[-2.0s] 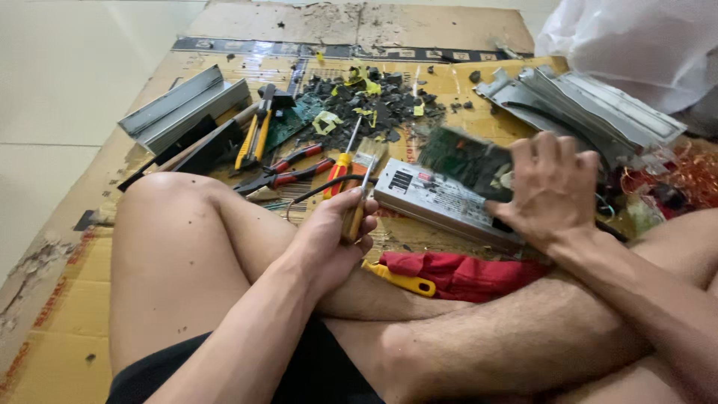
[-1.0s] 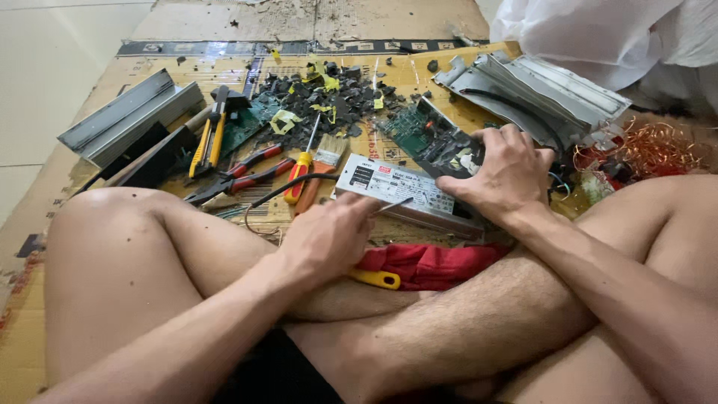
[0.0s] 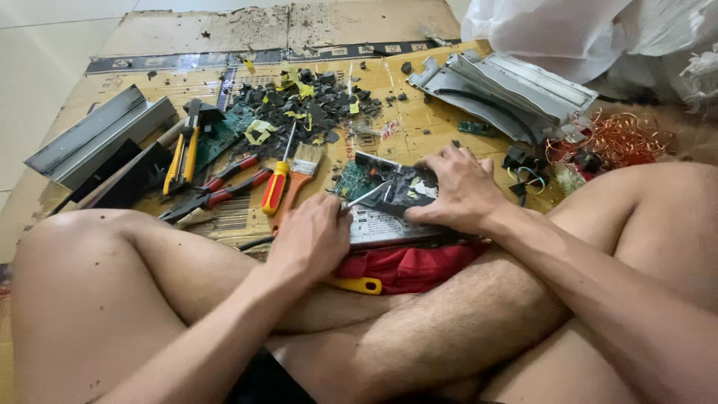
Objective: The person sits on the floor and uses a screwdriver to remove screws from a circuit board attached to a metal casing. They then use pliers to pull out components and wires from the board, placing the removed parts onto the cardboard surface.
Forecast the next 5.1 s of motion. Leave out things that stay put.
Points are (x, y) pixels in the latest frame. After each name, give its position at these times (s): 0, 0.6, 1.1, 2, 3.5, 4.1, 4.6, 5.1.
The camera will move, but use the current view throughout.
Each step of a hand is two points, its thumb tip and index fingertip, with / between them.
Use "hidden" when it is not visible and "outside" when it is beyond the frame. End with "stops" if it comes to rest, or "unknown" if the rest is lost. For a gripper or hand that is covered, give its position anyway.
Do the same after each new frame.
green circuit board with black potting: (409, 191) (391, 206) (393, 206) (398, 209) (401, 206) (402, 205) (346, 210) (401, 205)
flathead screwdriver with brownish handle: (347, 205) (327, 211) (339, 234) hidden hidden hidden hidden hidden
silver power supply with white label: (387, 228) (368, 238) stops
left hand: (349, 222)/(338, 224) (324, 217)/(320, 235) (339, 234)/(337, 239) (353, 240)/(355, 247) (358, 209)/(363, 209) (355, 216)/(369, 218) (411, 205)/(402, 212) (369, 218)/(361, 225)
right hand: (404, 217)/(419, 171) (366, 212)/(391, 185) (372, 221)/(397, 188) (373, 236)/(403, 187) (377, 236)/(409, 188) (373, 236)/(406, 188) (407, 220)/(412, 189) (383, 237)/(412, 187)

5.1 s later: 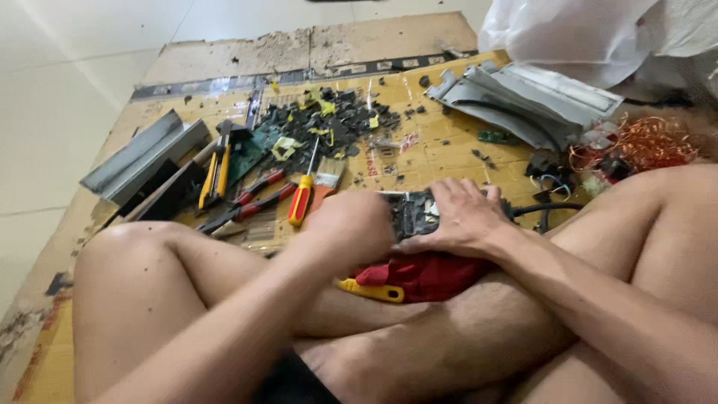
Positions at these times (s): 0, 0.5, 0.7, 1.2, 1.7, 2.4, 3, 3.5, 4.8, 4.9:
left hand: (388, 230)/(381, 236) (364, 228)/(381, 223) (365, 235)/(382, 231) (411, 209)/(407, 210) (395, 204)/(386, 215) (374, 248)/(377, 251) (369, 242)/(372, 247) (376, 241)/(379, 248) (364, 243)/(372, 242) (363, 247)/(371, 247)

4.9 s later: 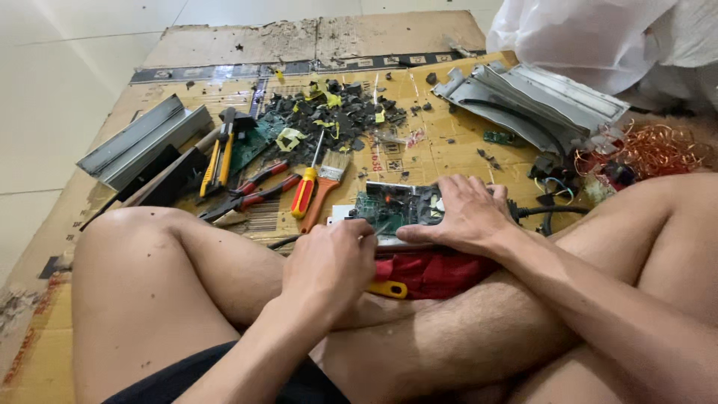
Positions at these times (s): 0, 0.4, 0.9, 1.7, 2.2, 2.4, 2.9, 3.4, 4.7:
flathead screwdriver with brownish handle: (372, 231) (350, 219) (344, 213) (355, 220) (360, 223) (342, 223) hidden hidden hidden
left hand: (370, 239)/(377, 240) (344, 224)/(354, 223) (338, 222)/(343, 224) (355, 231)/(364, 237) (360, 230)/(367, 234) (344, 227)/(353, 225) (351, 224)/(358, 231) (369, 211)/(372, 224) (386, 180)/(375, 192)

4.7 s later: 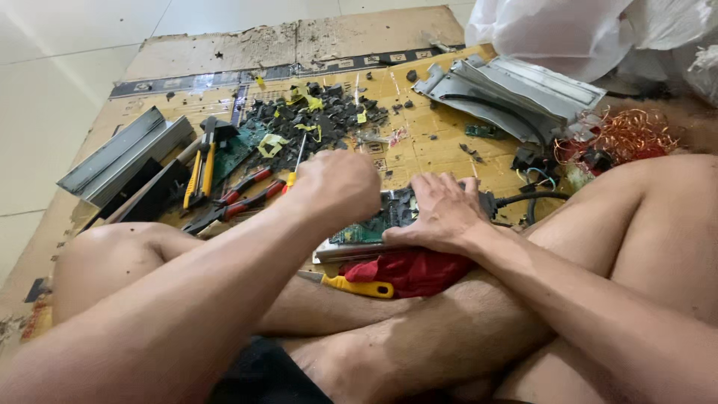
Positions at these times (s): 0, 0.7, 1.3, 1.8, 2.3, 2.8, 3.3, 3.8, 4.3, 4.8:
green circuit board with black potting: (402, 212) (401, 211) (399, 213) (400, 212) (400, 210) (415, 211) (408, 210) (487, 206) (419, 206) (398, 212)
flathead screwdriver with brownish handle: hidden hidden (340, 202) hidden hidden hidden hidden hidden hidden (305, 225)
left hand: (364, 182)/(355, 195) (343, 194)/(343, 201) (331, 203)/(340, 196) (339, 205)/(339, 201) (344, 196)/(341, 206) (395, 189)/(389, 196) (387, 202)/(374, 203) (419, 190)/(410, 190) (413, 234)/(404, 210) (302, 225)/(304, 214)
right hand: (379, 237)/(413, 195) (378, 234)/(412, 193) (379, 235)/(409, 194) (379, 235)/(409, 193) (376, 233)/(411, 192) (410, 218)/(408, 182) (387, 235)/(417, 196) (388, 234)/(410, 198) (402, 232)/(416, 195) (374, 214)/(394, 190)

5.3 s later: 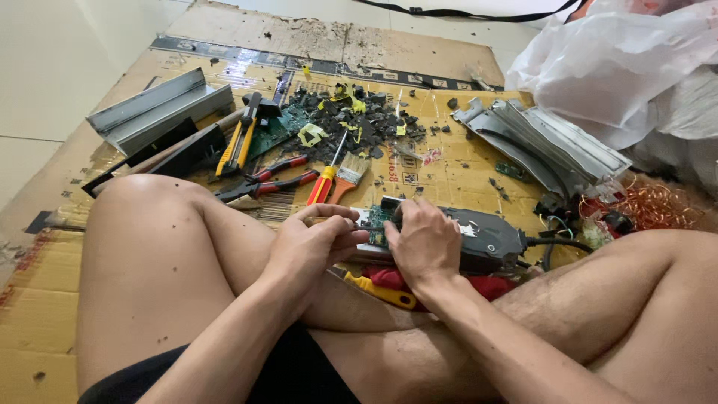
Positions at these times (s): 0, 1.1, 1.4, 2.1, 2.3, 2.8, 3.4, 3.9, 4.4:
green circuit board with black potting: (449, 230) (433, 228) (440, 235) stops
flathead screwdriver with brownish handle: (346, 223) (357, 235) (364, 248) (368, 244) (373, 245) (379, 243) (387, 240) (381, 243) (378, 246)
left hand: (355, 225)/(357, 214) (354, 244)/(361, 237) (363, 254)/(364, 254) (360, 250)/(357, 257) (366, 246)/(354, 258) (359, 250)/(351, 248) (379, 247)/(367, 251) (378, 242)/(362, 255) (376, 245)/(356, 253)
right hand: (387, 225)/(401, 224) (411, 262)/(439, 195) (444, 269)/(431, 206) (422, 271)/(437, 209) stops

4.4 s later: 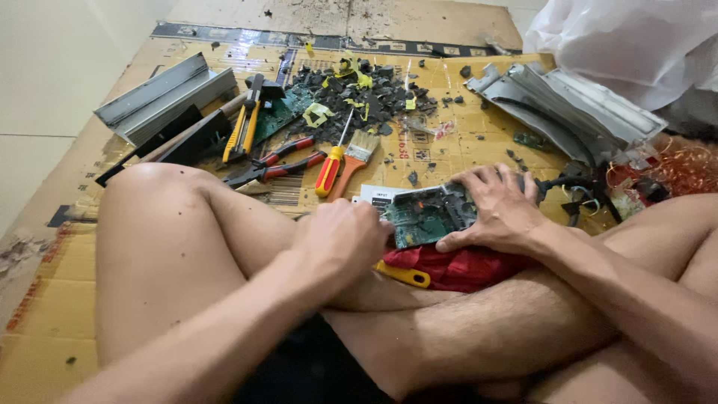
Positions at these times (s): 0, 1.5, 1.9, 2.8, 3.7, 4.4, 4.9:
left hand: (386, 225)/(367, 233) (381, 240)/(372, 251) (401, 244)/(400, 245) (401, 239)/(405, 240) (410, 224)/(412, 234) (417, 217)/(419, 222) (403, 197)/(409, 196)
right hand: (437, 249)/(451, 183) (417, 242)/(412, 212) (435, 241)/(450, 185) (426, 236)/(454, 183) (421, 233)/(459, 187) (424, 227)/(463, 192) (417, 225)/(465, 185)

